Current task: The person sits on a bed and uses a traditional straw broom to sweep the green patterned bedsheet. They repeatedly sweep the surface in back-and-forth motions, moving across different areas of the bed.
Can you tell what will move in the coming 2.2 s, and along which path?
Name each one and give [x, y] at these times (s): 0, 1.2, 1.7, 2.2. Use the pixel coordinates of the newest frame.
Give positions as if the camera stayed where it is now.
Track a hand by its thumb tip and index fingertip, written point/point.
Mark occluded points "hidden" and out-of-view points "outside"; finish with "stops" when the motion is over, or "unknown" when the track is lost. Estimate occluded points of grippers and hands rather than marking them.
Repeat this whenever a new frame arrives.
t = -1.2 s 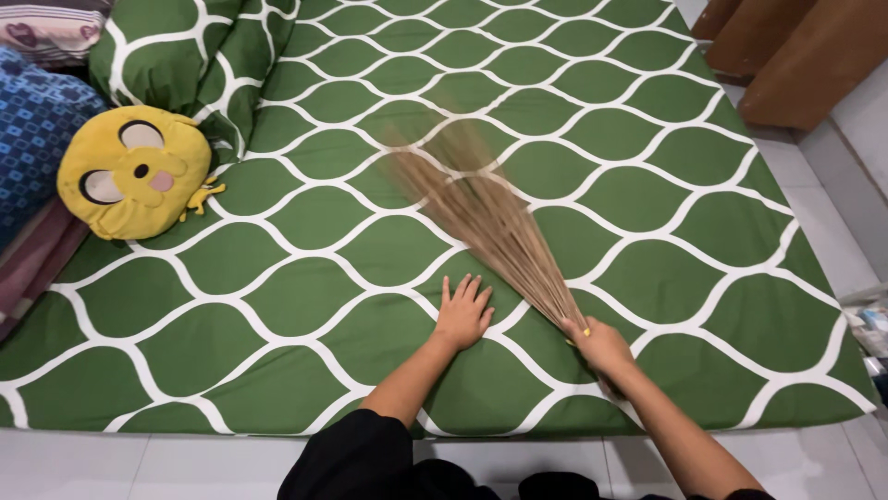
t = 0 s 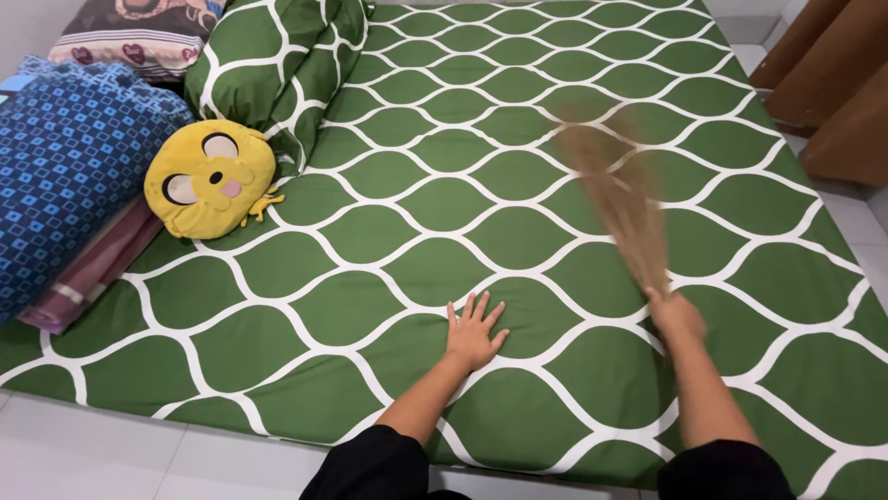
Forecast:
straw broom: [634, 229] [600, 221] [454, 252] [559, 219]
left hand: [506, 333]/[502, 304] [514, 295]/[502, 293] [499, 287]/[514, 306] [534, 273]/[544, 282]
right hand: [647, 288]/[664, 304] [594, 270]/[599, 296] [505, 306]/[504, 325] [545, 295]/[531, 302]

